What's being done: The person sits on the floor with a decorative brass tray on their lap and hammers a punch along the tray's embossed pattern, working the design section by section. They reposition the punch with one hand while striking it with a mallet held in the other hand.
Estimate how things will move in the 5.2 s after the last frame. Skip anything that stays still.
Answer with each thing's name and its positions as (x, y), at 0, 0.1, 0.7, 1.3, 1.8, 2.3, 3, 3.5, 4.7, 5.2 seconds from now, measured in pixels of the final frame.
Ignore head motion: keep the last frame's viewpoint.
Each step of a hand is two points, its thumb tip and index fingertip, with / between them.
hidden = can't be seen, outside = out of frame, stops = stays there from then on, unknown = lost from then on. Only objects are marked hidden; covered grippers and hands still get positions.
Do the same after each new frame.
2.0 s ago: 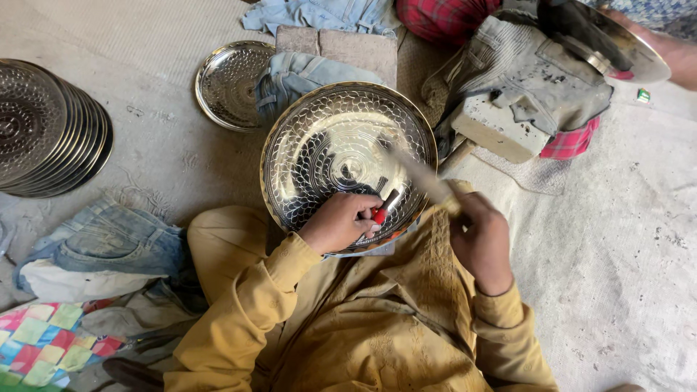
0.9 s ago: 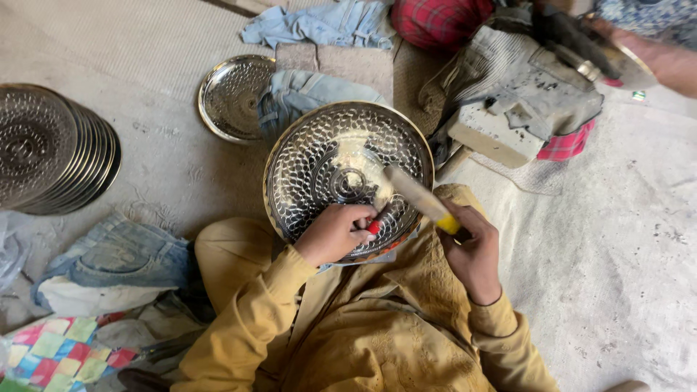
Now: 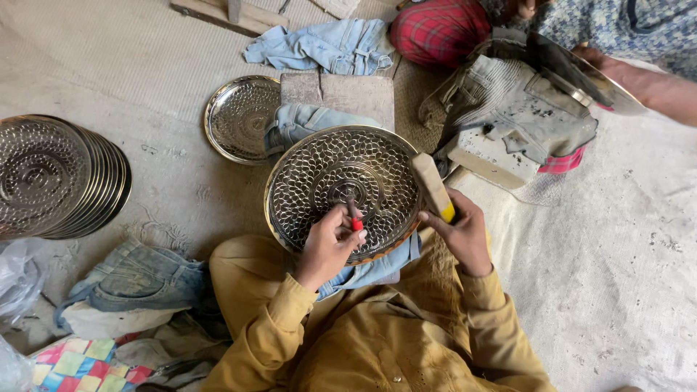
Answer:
wooden mallet stick with yellow tape: (436, 192) (439, 194) (431, 207) (434, 210) (423, 221) (435, 201) (418, 220) (431, 207) (425, 210) (411, 225)
metal punch with red grip: (355, 220) (364, 221) (378, 226) (379, 227) (379, 229) (378, 230) (378, 233) (377, 232) (373, 235) (370, 235)
left hand: (364, 234)/(361, 219) (372, 238)/(368, 221) (379, 240)/(379, 213) (379, 242)/(379, 216) (378, 243)/(380, 219) (375, 243)/(379, 222) (376, 244)/(381, 219) (376, 244)/(379, 224) (369, 245)/(376, 226) (366, 244)/(373, 225)
right hand: (422, 217)/(430, 192) (425, 230)/(433, 201) (431, 237)/(449, 228) (448, 231)/(450, 217) (447, 240)/(445, 226) (445, 229)/(453, 223) (442, 243)/(437, 221) (439, 236)/(442, 220) (433, 241)/(435, 224) (430, 251)/(428, 233)

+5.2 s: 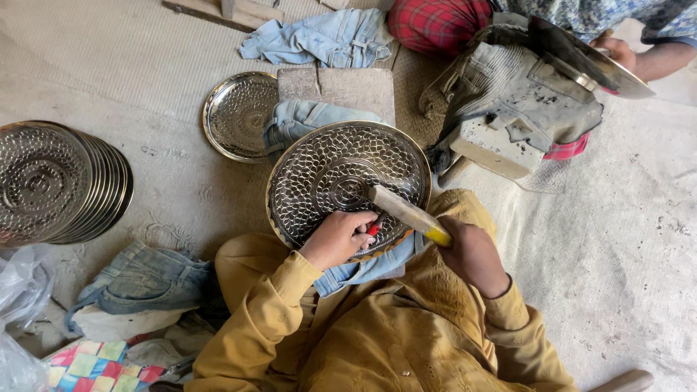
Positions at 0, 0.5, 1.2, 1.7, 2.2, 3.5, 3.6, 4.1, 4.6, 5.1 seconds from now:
wooden mallet stick with yellow tape: (415, 218) (433, 206) (418, 224) (434, 212) (419, 228) (435, 215) (418, 230) (435, 214) (417, 230) (468, 259)
metal punch with red grip: (374, 229) (373, 230) (370, 230) (369, 230) (366, 231) (362, 232) (362, 232) (361, 232) (356, 232) (308, 207)
left hand: (370, 238)/(376, 219) (368, 239)/(375, 220) (363, 238)/(373, 220) (363, 240)/(373, 220) (361, 240)/(372, 219) (359, 242)/(367, 222) (359, 241)/(367, 222) (352, 240)/(365, 224) (352, 240)/(363, 224) (318, 213)/(309, 194)
right hand: (435, 243)/(432, 224) (439, 237)/(445, 226) (435, 249)/(433, 233) (440, 242)/(445, 231) (435, 255)/(430, 238) (436, 249)/(436, 234) (431, 259)/(431, 247) (439, 247)/(442, 236) (433, 256)/(431, 246) (408, 259)/(415, 250)

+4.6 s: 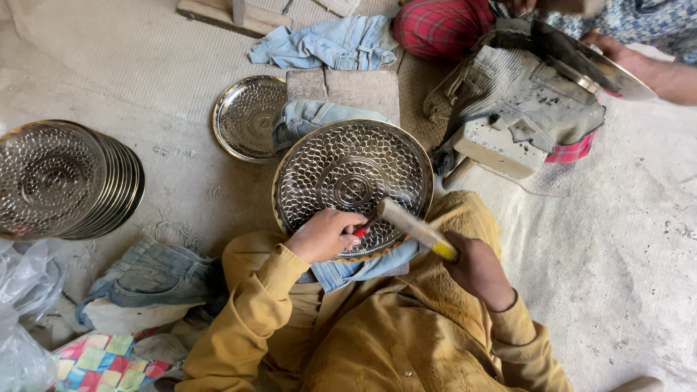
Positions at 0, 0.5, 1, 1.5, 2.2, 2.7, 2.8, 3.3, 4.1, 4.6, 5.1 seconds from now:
wooden mallet stick with yellow tape: (421, 232) (472, 259) (410, 210) (429, 193) (415, 191) (421, 184) (422, 185) (416, 190) (424, 185) (417, 190) (414, 194)
metal punch with red grip: (360, 232) (313, 207) (324, 202) (360, 184) (368, 183) (370, 184) (370, 183) (371, 188) (372, 192) stops
left hand: (357, 240)/(367, 224) (323, 212)/(315, 194) (329, 210)/(320, 190) (367, 191)/(361, 177) (375, 191)/(372, 177) (374, 192)/(375, 176) (372, 194)/(373, 181) (373, 196)/(373, 182) (372, 199)/(376, 181) stops
right hand: (437, 258)/(435, 248) (412, 258)/(419, 249) (401, 259)/(410, 230) (443, 239)/(450, 209) (435, 229)/(451, 207) (439, 226)/(453, 197) (441, 225)/(457, 197) (436, 230)/(449, 201) (440, 226)/(456, 198) (432, 230)/(448, 204) (429, 233)/(443, 205)

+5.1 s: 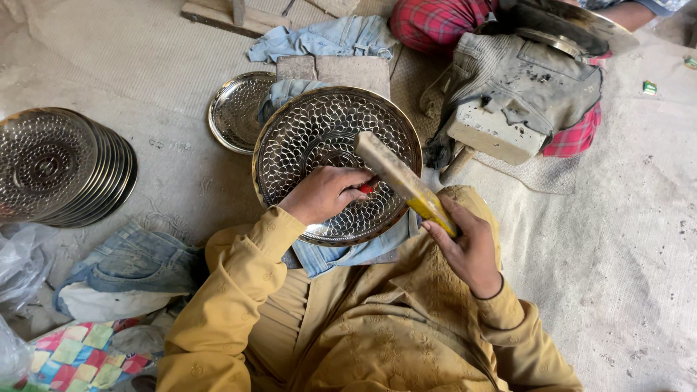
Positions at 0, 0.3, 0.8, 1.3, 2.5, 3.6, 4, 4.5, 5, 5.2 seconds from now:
wooden mallet stick with yellow tape: (409, 186) (419, 182) (410, 189) (407, 190) (416, 189) (403, 51) (404, 122) (396, 131) (392, 144) (392, 144)
metal punch with red grip: (366, 188) (364, 190) (363, 192) (362, 191) (360, 193) (344, 174) (364, 166) (365, 168) stops
left hand: (367, 196)/(373, 178) (364, 196)/(372, 176) (364, 199)/(371, 179) (362, 198)/(368, 178) (359, 200)/(366, 186) (350, 179)/(341, 161) (375, 174)/(365, 162) (373, 173)/(368, 161) stops
right hand: (425, 227)/(439, 198) (433, 221)/(444, 197) (426, 227)/(439, 200) (422, 231)/(435, 203) (429, 226)/(438, 202) (390, 111)/(418, 87) (411, 162)/(427, 146) (444, 156)/(438, 134) (446, 158)/(436, 138) (442, 159)/(436, 140)

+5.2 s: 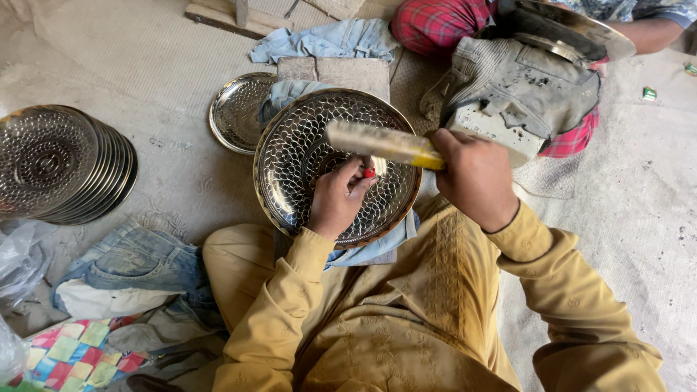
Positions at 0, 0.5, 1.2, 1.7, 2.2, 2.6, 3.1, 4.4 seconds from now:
wooden mallet stick with yellow tape: (391, 146) (393, 145) (390, 148) (392, 138) (393, 152) (404, 141) (396, 154) (410, 177)
metal punch with red grip: (368, 172) (369, 173) (371, 176) (371, 178) (370, 181) (370, 181) (370, 182) (370, 189)
left hand: (374, 179)/(371, 162) (373, 182)/(371, 168) (373, 185)/(373, 169) (371, 186)/(373, 168) (375, 188)/(375, 176) (372, 190)/(373, 176) (369, 194)/(369, 183) (372, 194)/(375, 187)
right hand: (441, 161)/(435, 142) (443, 161)/(434, 140) (438, 165)/(429, 145) (438, 164)/(428, 143) (427, 170)/(423, 154) (433, 172)/(431, 156) (437, 175)/(432, 160) (440, 194)/(440, 184)

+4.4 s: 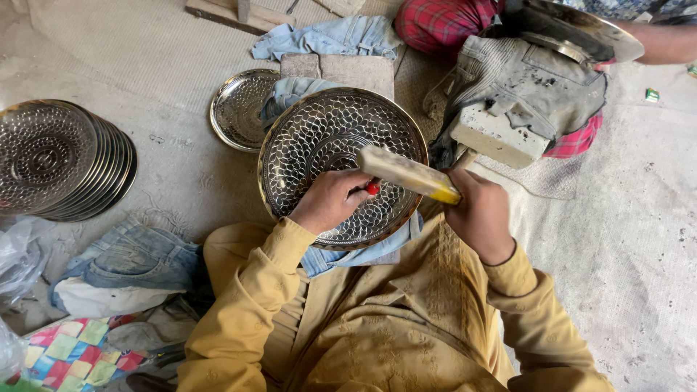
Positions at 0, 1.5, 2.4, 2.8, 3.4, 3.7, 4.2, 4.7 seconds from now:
wooden mallet stick with yellow tape: (413, 176) (438, 188) (433, 189) (441, 189) (422, 195) (444, 198) (379, 322) hidden
metal punch with red grip: (372, 188) (371, 192) (369, 194) (368, 195) (365, 196) (364, 196) (370, 232) (381, 253)
left hand: (375, 194)/(377, 186) (371, 199)/(373, 190) (367, 200)/(377, 185) (366, 202)/(375, 188) (365, 203)/(371, 192) (361, 203)/(369, 192) (356, 231)/(373, 218) (380, 259)/(379, 238)
right hand: (443, 194)/(443, 184) (449, 206)/(452, 197) (449, 209)/(451, 201) (454, 213)/(457, 205) (444, 211)/(451, 210) (448, 215)/(455, 212) (408, 315)/(409, 307) (397, 260)/(382, 260)

